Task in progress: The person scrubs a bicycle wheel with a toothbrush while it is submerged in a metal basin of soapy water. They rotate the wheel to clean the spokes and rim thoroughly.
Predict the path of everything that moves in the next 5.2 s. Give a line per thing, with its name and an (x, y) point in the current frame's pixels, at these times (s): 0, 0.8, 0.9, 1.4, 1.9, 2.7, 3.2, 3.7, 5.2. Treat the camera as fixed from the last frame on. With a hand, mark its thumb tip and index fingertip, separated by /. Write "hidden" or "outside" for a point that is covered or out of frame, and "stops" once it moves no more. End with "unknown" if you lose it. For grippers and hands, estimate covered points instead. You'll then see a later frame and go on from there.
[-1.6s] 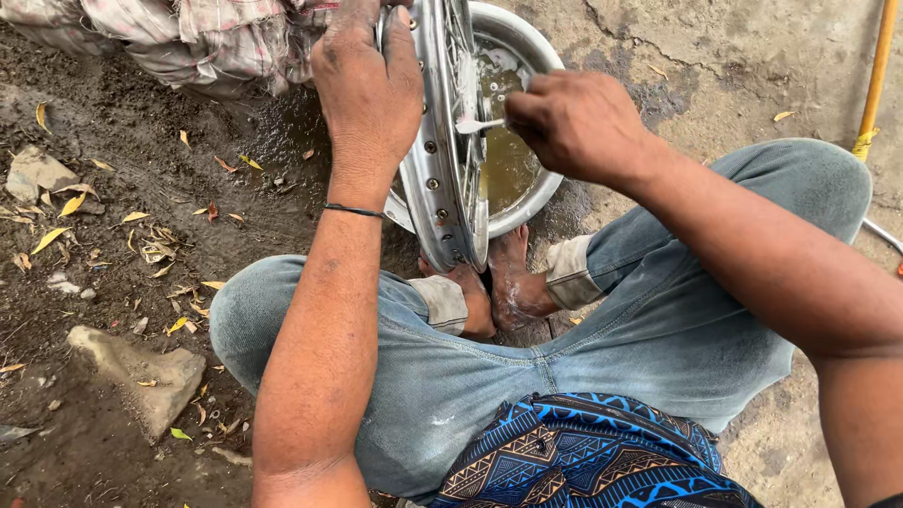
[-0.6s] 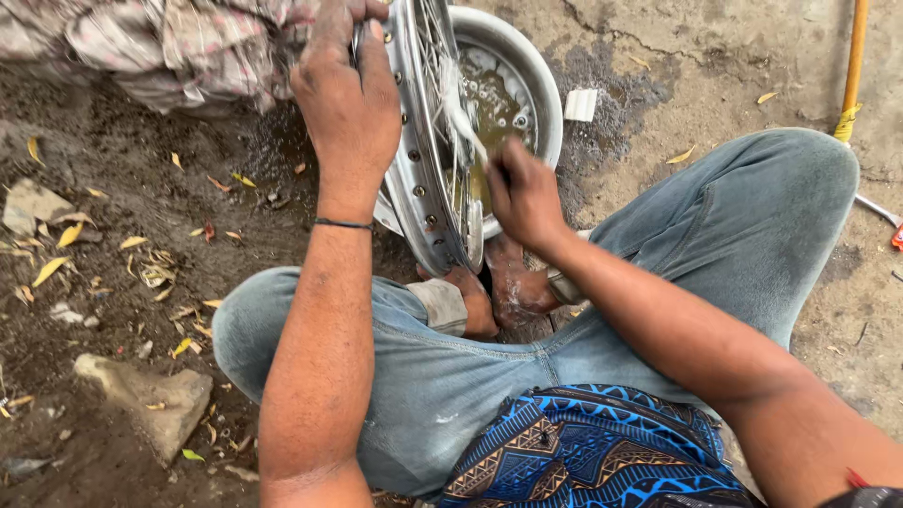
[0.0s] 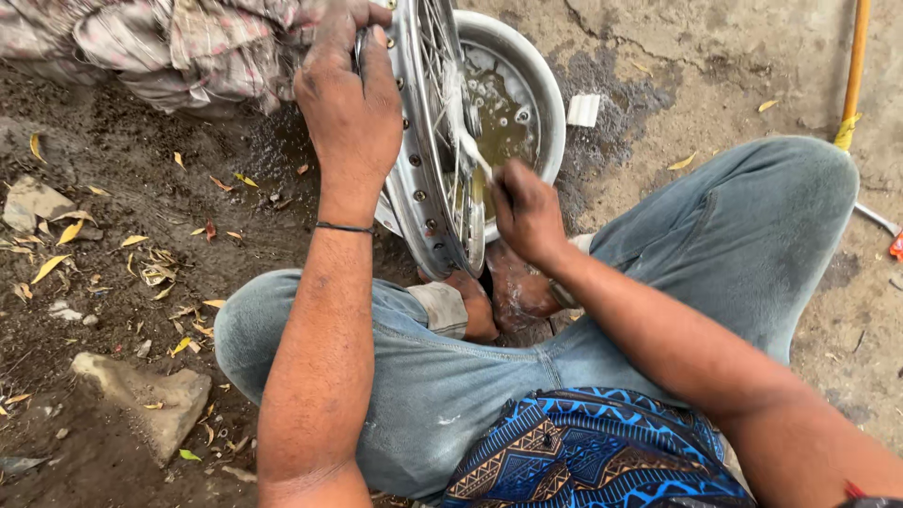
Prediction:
silver spoked wheel: (440, 127) (436, 126) (439, 125) (437, 122) (442, 127) (455, 113) (455, 114) (451, 115) (430, 119)
white and green toothbrush: (484, 167) (477, 138) (485, 170) (480, 151) (475, 120) (478, 98) (479, 166) (475, 129) (459, 154)
left hand: (373, 31)/(381, 24) (372, 34)/(377, 30) (370, 28)/(379, 26) (366, 33)/(379, 27) (370, 41)/(378, 32) (362, 34)/(376, 28) (360, 25)/(376, 20) (360, 28)/(374, 27) (371, 22)/(362, 23)
right hand: (488, 162)/(499, 165) (487, 168)/(502, 174) (486, 165)/(501, 173) (489, 173)/(502, 188) (487, 141)/(498, 144) (484, 116)/(497, 118) (490, 168)/(505, 171) (479, 158)/(496, 163) (482, 145)/(490, 141)

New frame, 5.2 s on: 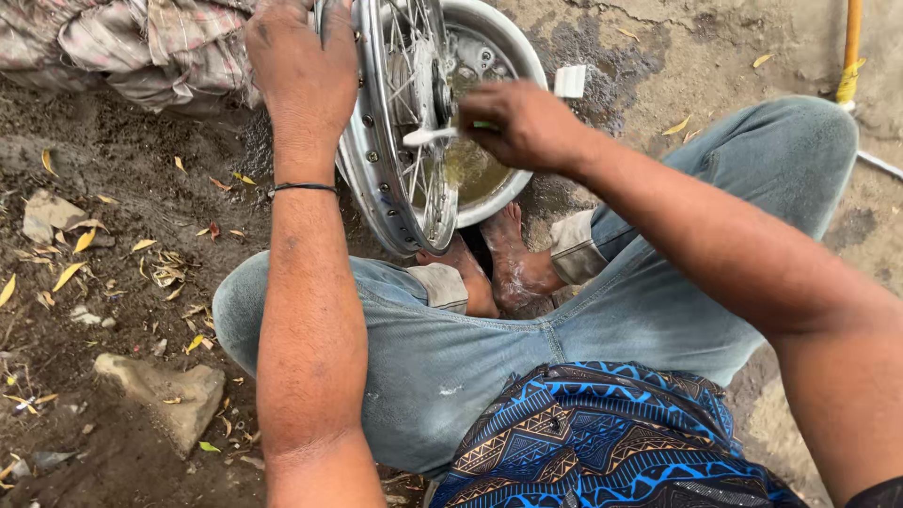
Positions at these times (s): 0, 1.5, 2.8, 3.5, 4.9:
silver spoked wheel: (412, 99) (404, 100) (396, 88) (386, 85) (390, 92)
white and green toothbrush: (446, 134) (457, 142) (531, 107) (578, 91) (427, 40)
left hand: (344, 3)/(337, 6) (270, 29)/(272, 44) (254, 5)/(249, 31) (260, 9)/(225, 21) (246, 49)/(218, 33)
right hand: (468, 123)/(475, 119) (460, 148)/(468, 150) (554, 123)/(547, 109) (566, 95)/(591, 85) (435, 30)/(444, 20)

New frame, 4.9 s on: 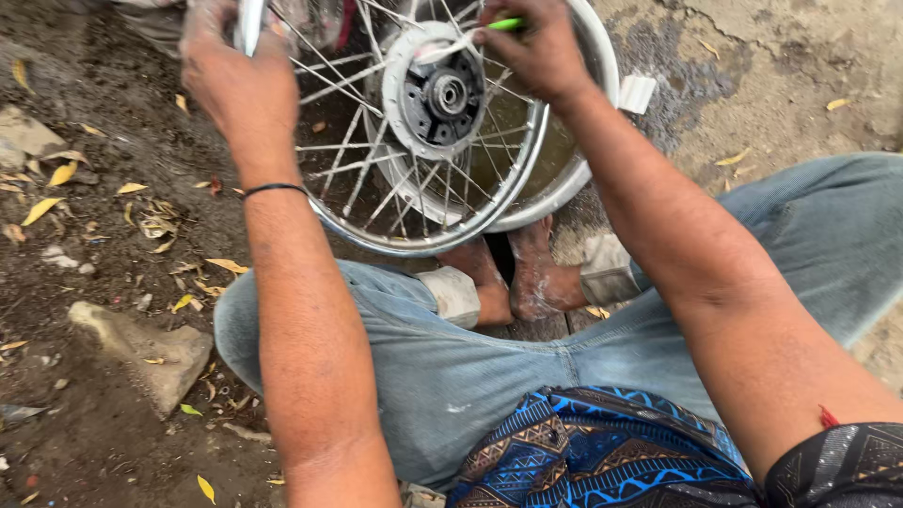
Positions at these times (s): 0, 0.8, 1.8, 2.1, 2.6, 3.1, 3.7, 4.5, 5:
white and green toothbrush: (466, 41) (481, 107) (449, 169) (480, 145) (424, 135) (413, 128) (473, 152) (640, 113) (612, 61)
left hand: (272, 30)/(243, 9) (267, 27)/(242, 16) (266, 33)/(246, 19) (266, 28)/(239, 10) (269, 38)/(237, 20) (266, 36)/(247, 22) (258, 32)/(236, 18) (257, 18)/(230, 20) (270, 23)/(238, 30)
right hand: (475, 32)/(487, 23) (500, 112)/(507, 125) (471, 183)/(482, 191) (493, 158)/(505, 172) (434, 162)/(446, 188) (420, 151)/(426, 184) (491, 173)/(501, 173) (622, 123)/(638, 133) (618, 79)/(615, 69)

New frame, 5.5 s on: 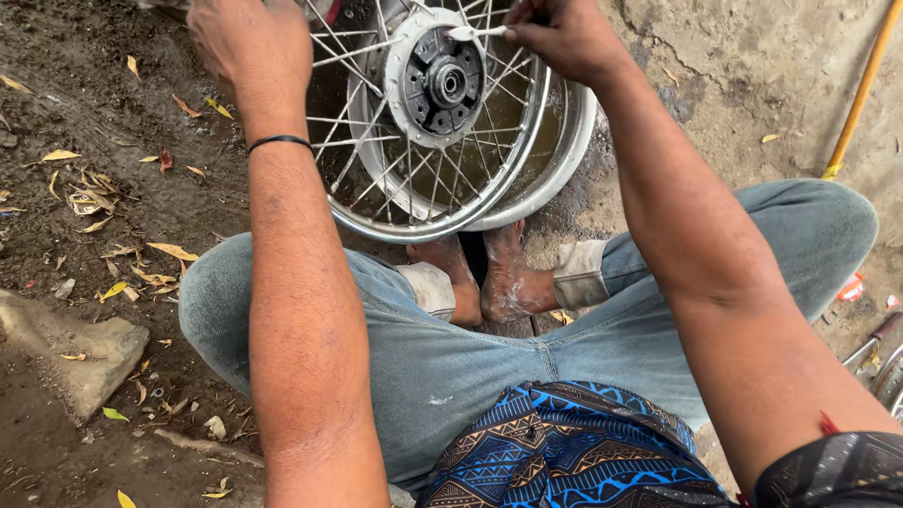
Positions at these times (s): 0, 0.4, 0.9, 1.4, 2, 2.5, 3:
white and green toothbrush: (488, 31) (459, 47) (493, 62) (481, 134) (441, 140) (440, 119) (511, 109)
right hand: (491, 43)/(490, 36) (484, 40)/(484, 30) (501, 58)/(512, 62) (487, 150)/(500, 158) (433, 147)/(441, 156) (453, 131)/(466, 141) (521, 123)/(539, 133)

